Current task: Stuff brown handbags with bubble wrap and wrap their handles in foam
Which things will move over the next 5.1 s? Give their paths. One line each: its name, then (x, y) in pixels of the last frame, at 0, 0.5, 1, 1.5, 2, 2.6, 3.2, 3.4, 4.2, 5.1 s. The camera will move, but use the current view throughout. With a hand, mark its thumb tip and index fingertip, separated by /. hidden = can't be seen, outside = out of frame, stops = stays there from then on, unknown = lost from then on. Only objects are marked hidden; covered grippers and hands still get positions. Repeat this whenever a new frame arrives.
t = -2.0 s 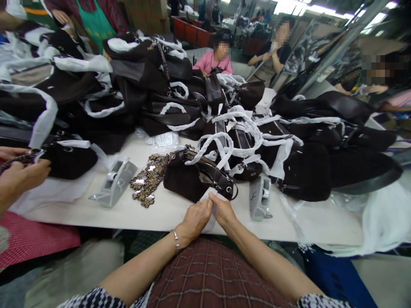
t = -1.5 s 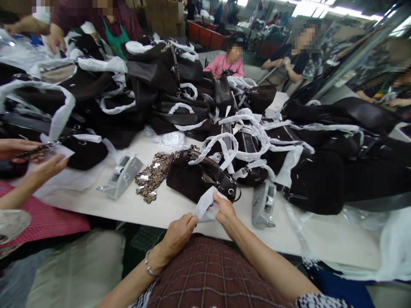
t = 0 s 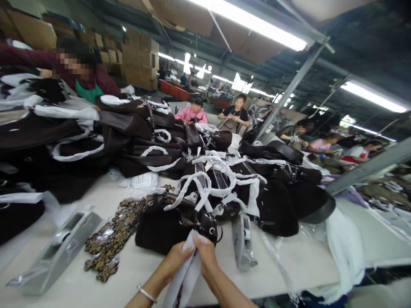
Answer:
white foam wrapping sheet: (185, 272) (184, 264) (180, 269) (178, 273) (186, 246) (185, 251) (183, 252) (184, 251) (185, 249) (181, 253)
left hand: (197, 244)/(197, 247) (192, 247)/(192, 246) (192, 250)/(193, 243) (189, 252)/(192, 245) (191, 248)/(190, 230) (193, 245)/(193, 238) (191, 241)/(190, 240) (192, 241)/(190, 240) (193, 240)/(190, 238) (188, 241)/(189, 239)
right hand: (194, 234)/(193, 236) (208, 256)/(205, 236) (195, 243)/(192, 246) (192, 245)/(186, 238) (193, 235)/(192, 236) (197, 231)/(198, 231) (256, 238)/(257, 240) (252, 247)/(251, 253) (251, 272)/(257, 283) (190, 234)/(196, 235)

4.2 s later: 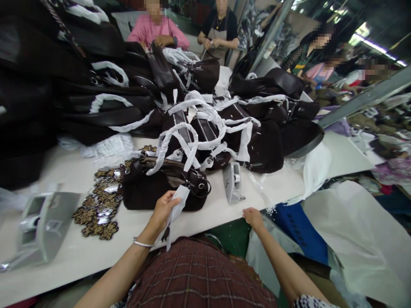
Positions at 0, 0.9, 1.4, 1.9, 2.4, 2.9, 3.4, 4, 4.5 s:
white foam wrapping sheet: (176, 207) (173, 210) (171, 214) (172, 214) (170, 219) (172, 216) (171, 219) (169, 227) (167, 226)
left hand: (182, 199)/(180, 196) (178, 200)/(179, 197) (177, 202)/(177, 196) (179, 204)/(174, 195) (172, 206)/(174, 203) (168, 224)/(171, 214) (161, 233)/(164, 219) (163, 237)/(158, 233) (162, 237)/(158, 233)
right hand: (240, 208)/(244, 214) (179, 193)/(185, 192) (186, 203)/(183, 199) (183, 209)/(185, 210) (172, 213)/(174, 216) (170, 221)/(169, 230) (164, 222)/(167, 217) (170, 208)/(170, 209) (220, 210)/(220, 207)

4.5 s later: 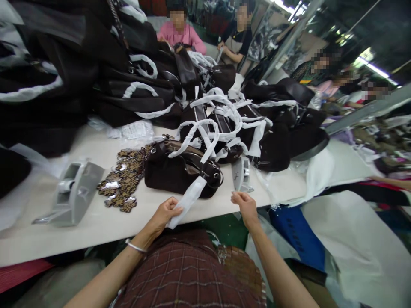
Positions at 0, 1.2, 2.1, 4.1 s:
white foam wrapping sheet: (187, 201) (186, 199) (179, 193) hidden
left hand: (185, 208)/(178, 208) (184, 206)/(182, 203) (180, 203)/(180, 201) outside
right hand: (234, 192)/(233, 192) (240, 203)/(242, 206) (180, 198)/(191, 197) outside

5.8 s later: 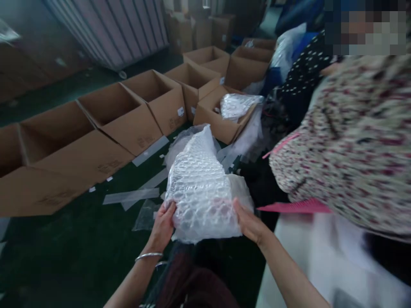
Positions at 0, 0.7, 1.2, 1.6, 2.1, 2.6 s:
left hand: (178, 202)/(178, 199) outside (322, 277)/(292, 248) outside outside/(300, 287) (295, 307)/(277, 282)

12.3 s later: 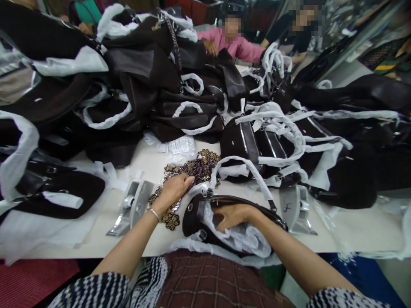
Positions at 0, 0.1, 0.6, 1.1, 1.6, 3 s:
dark brown handbag: (231, 225) (231, 225) (229, 231) (231, 233) (232, 235) (236, 236)
bubble wrap sheet: (239, 233) (239, 234) (245, 237) (255, 246) (265, 254) (241, 223)
coiled strap wrapped in white foam: (199, 188) (199, 190) (203, 182) (261, 247) (256, 246) (240, 246)
left hand: (197, 180)/(193, 187) (198, 183)/(192, 191) (201, 183)/(198, 180) (252, 238)/(260, 225) (246, 239)/(249, 223) (237, 252)/(225, 235)
right hand: (220, 234)/(211, 223) (221, 234)/(212, 224) (228, 238)/(217, 225) unknown

